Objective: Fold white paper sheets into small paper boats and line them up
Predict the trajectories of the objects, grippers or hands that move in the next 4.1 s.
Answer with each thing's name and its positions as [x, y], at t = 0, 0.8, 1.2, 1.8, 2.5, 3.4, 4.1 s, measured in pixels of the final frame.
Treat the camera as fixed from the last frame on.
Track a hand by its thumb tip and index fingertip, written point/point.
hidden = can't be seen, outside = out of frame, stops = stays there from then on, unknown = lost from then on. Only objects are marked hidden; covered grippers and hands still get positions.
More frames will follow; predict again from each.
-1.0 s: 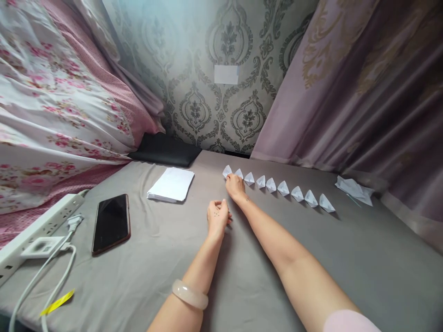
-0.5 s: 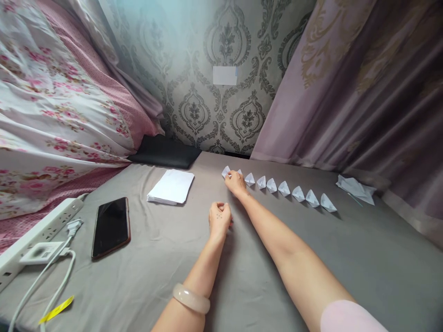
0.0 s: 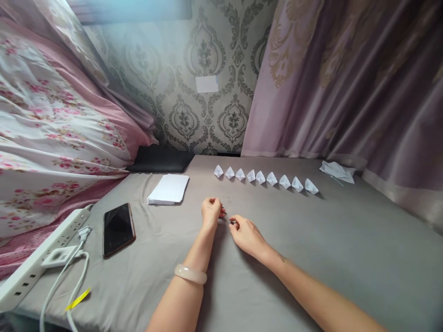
white paper sheet: [170, 188] [170, 188] hidden hidden [173, 185] [249, 214] [254, 217]
left hand: [218, 200]/[219, 200] [180, 196]/[175, 195] unknown
right hand: [232, 225]/[228, 222] [241, 235]/[234, 234] [241, 236]/[234, 235] [241, 237]/[235, 235] [241, 236]/[234, 235] [264, 230]/[255, 231] [267, 225]/[264, 227]

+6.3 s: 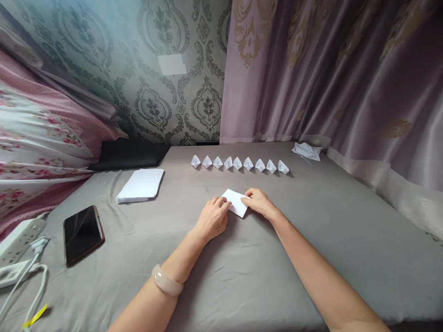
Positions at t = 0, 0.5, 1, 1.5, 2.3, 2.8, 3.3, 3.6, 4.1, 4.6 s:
left hand: [223, 213]/[232, 206] [224, 214]/[231, 213] [222, 213]/[231, 211] [225, 214]/[229, 216] [224, 206]/[222, 214] [224, 207]/[221, 215] [225, 210]/[221, 215] [225, 211]/[222, 215] [223, 210]/[226, 212] [219, 209]/[226, 201]
right hand: [243, 200]/[243, 200] [246, 209]/[244, 208] [242, 212]/[241, 210] [243, 219]/[238, 214] [239, 203]/[243, 210] [238, 204]/[244, 209] [234, 206]/[243, 209] [232, 209]/[243, 206] [245, 203]/[241, 191] [242, 206]/[232, 204]

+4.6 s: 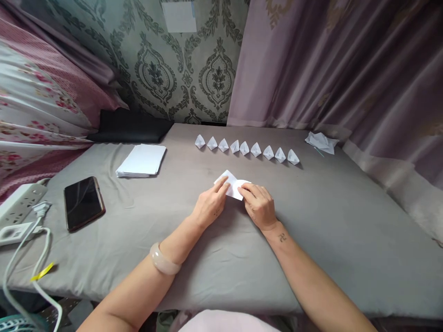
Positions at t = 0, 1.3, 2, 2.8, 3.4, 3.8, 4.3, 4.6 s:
left hand: [223, 193]/[230, 187] [224, 196]/[223, 200] [225, 195]/[222, 200] [225, 195]/[222, 199] [224, 198]/[233, 200] [220, 189]/[217, 185] [216, 194]/[220, 182] [219, 207]/[224, 203]
right hand: [247, 193]/[236, 190] [240, 192]/[240, 196] [240, 192]/[241, 195] [241, 192]/[241, 196] [239, 201]/[229, 193] [227, 207]/[230, 196] [224, 206]/[227, 195] [230, 205]/[228, 199]

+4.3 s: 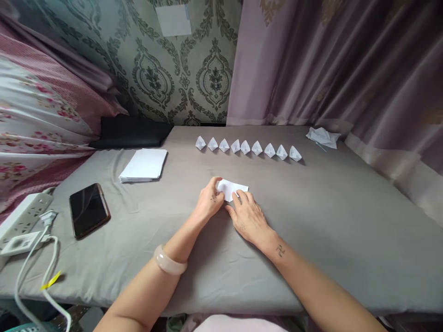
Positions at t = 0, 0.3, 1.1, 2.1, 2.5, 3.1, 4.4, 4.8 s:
left hand: [219, 194]/[223, 183] [223, 207]/[227, 204] [230, 196]/[230, 197] [229, 193]/[230, 191] [222, 183]/[218, 177] [232, 215]/[236, 201] [233, 199]/[233, 185] [231, 200]/[232, 187]
right hand: [228, 207]/[230, 195] [234, 205]/[232, 199] [240, 212]/[234, 208] [237, 214]/[234, 208] [234, 215]/[231, 206] [243, 194]/[237, 195] [245, 193]/[243, 190] [247, 191]/[244, 193]

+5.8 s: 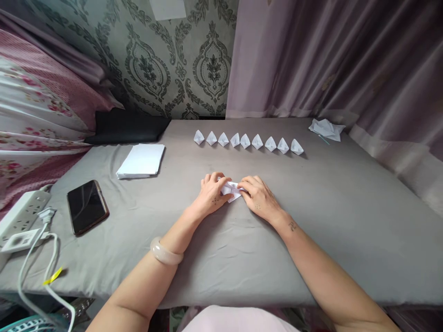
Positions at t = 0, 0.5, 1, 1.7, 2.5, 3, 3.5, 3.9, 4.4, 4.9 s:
left hand: [231, 195]/[232, 182] [232, 196]/[229, 191] [226, 186]/[223, 187] [229, 190]/[226, 191] [223, 185]/[224, 188] [222, 189]/[222, 193] [220, 186]/[217, 189] [220, 186]/[217, 190] [226, 189]/[230, 186] [227, 200]/[228, 198]
right hand: [242, 191]/[235, 189] [238, 192]/[230, 192] [240, 193]/[243, 198] [244, 195]/[241, 193] [247, 185]/[244, 189] [244, 189]/[243, 193] [244, 185]/[247, 192] [244, 186]/[247, 190] [244, 187]/[240, 187] [232, 200]/[227, 187]

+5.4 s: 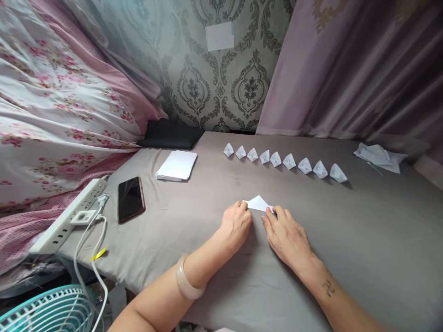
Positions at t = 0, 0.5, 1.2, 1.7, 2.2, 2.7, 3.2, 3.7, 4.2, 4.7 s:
white paper sheet: [258, 204] [260, 204] [272, 207] [264, 215] [267, 211] [269, 208] [268, 209] [269, 211] [270, 217] [270, 223]
left hand: [246, 219]/[246, 223] [249, 208]/[248, 210] [268, 209]/[264, 215] [265, 206]/[264, 208] [266, 208]/[268, 206] [266, 208]/[269, 204] [268, 209]/[269, 205] [269, 210]/[270, 207] [271, 211]/[272, 208] [269, 211]/[272, 211]
right hand: [264, 218]/[265, 210] [273, 214]/[271, 211] [276, 206]/[271, 204] [270, 209]/[273, 205] [273, 210]/[268, 203] [272, 212]/[266, 199] [270, 207]/[264, 201] [272, 204]/[266, 205] [273, 205]/[269, 211] [270, 208]/[267, 215]

